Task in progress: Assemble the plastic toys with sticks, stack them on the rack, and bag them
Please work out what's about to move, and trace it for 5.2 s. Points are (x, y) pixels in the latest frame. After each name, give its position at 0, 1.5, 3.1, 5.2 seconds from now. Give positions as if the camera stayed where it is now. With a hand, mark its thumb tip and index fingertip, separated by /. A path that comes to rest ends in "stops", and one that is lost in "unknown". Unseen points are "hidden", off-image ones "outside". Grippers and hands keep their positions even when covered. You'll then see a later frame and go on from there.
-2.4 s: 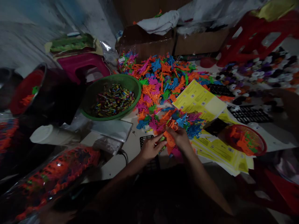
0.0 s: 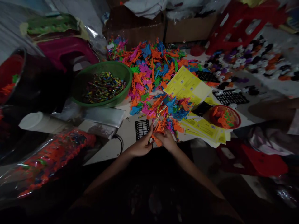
orange plastic toy: (158, 137) (135, 121) (140, 121) (136, 136)
orange plastic toy on stick: hidden (172, 117) (146, 119) (145, 120)
left hand: (153, 146)/(157, 125) (140, 125)/(139, 123) (139, 126)/(140, 125) (139, 139)/(139, 137)
right hand: (153, 132)/(153, 133) (166, 122)/(166, 124) (148, 125)/(151, 125) (177, 153)/(175, 153)

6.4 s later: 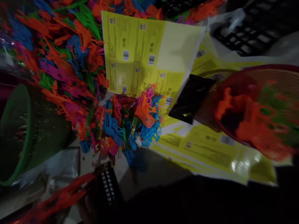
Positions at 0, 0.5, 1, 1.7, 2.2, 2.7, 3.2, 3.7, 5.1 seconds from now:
black plastic slotted rack: (107, 188) (107, 188) (107, 188) (107, 188) (107, 188) (107, 188) (107, 188) (107, 188) (114, 183)
orange plastic toy: (61, 198) (76, 179) (98, 195) (101, 189) (87, 184) (93, 169) (93, 166) (94, 163) (97, 165)
pink plastic toy on stick: hidden hidden hidden (122, 175) (125, 183) (115, 164) (112, 164) (110, 161) (105, 162)
left hand: (103, 180)/(100, 173) (102, 178)/(107, 168) (103, 198)/(105, 184) (104, 192)/(106, 180) (91, 189)/(95, 183) (94, 176)/(100, 169) (93, 173)/(99, 166) (94, 170)/(100, 164) (100, 169)/(102, 168)

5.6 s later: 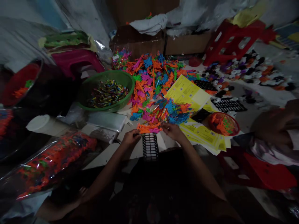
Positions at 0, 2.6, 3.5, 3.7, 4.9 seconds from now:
left hand: (141, 134)/(140, 133) (144, 135)/(143, 136) (143, 135)/(142, 136) (140, 136)/(138, 135) (171, 131)/(167, 130)
right hand: (162, 126)/(161, 126) (155, 133)/(155, 134) (163, 125)/(164, 125) (163, 124)/(171, 120) (184, 133)/(182, 135)

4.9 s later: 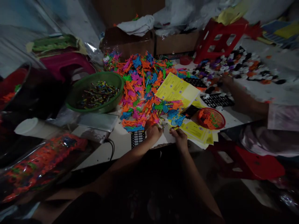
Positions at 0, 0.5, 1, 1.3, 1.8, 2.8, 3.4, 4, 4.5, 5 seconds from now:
black plastic slotted rack: (138, 138) (138, 138) (138, 138) (138, 138) (138, 138) (138, 138) (134, 141) (139, 141) (140, 142) (142, 145)
orange plastic toy on stick: (152, 121) (152, 130) (128, 148) (116, 131) (114, 134) (128, 132) (132, 127) (135, 131) (134, 132) (133, 133)
blue plastic toy on stick: (178, 121) (166, 133) (168, 139) (151, 132) (146, 132) (143, 131) (143, 129) (145, 131) (144, 129) (144, 132)
left hand: (161, 128)/(158, 128) (152, 140)/(152, 140) (140, 151)/(140, 148) (127, 140)/(125, 139) (124, 141)/(124, 138) (131, 135)/(130, 135) (133, 131)/(132, 131) (136, 134)/(135, 135) (136, 136)/(136, 137) (132, 142)/(130, 144)
right hand: (172, 130)/(171, 132) (171, 140)/(171, 144) (162, 140)/(160, 139) (146, 135)/(146, 134) (145, 134)/(144, 133) (145, 134)/(145, 133) (144, 133)/(144, 132) (146, 134)/(147, 133) (147, 135)/(146, 134) (162, 124)/(163, 126)

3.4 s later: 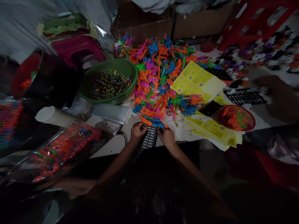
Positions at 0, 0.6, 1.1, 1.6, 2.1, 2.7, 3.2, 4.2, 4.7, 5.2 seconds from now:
black plastic slotted rack: (149, 136) (154, 137) (154, 137) (157, 140) stops
orange plastic toy on stick: (146, 121) (149, 126) (148, 127) (148, 128) (148, 128) (148, 128) (148, 128) hidden hidden hidden
pink plastic toy on stick: hidden hidden hidden (178, 112) (155, 138) (145, 140) (145, 136) (146, 131) (149, 131) (149, 130)
blue plastic toy on stick: hidden hidden hidden (191, 110) (191, 110) (191, 109) (172, 136) (164, 131) (163, 130) (162, 129)
left hand: (145, 125)/(145, 125) (149, 129)/(148, 129) (149, 130)/(148, 131) (146, 136)/(144, 138) (158, 142)/(159, 139) (144, 143)/(144, 140) (147, 136)/(147, 134) (149, 134)/(147, 133) (150, 133)/(148, 134) (151, 134)/(150, 132)
right hand: (158, 128)/(157, 127) (160, 129)/(161, 129) (160, 130)/(159, 129) (177, 120)/(179, 122) (171, 129)/(168, 126) (184, 118)/(184, 121) (166, 136)/(162, 132) (162, 133)/(161, 130) stops

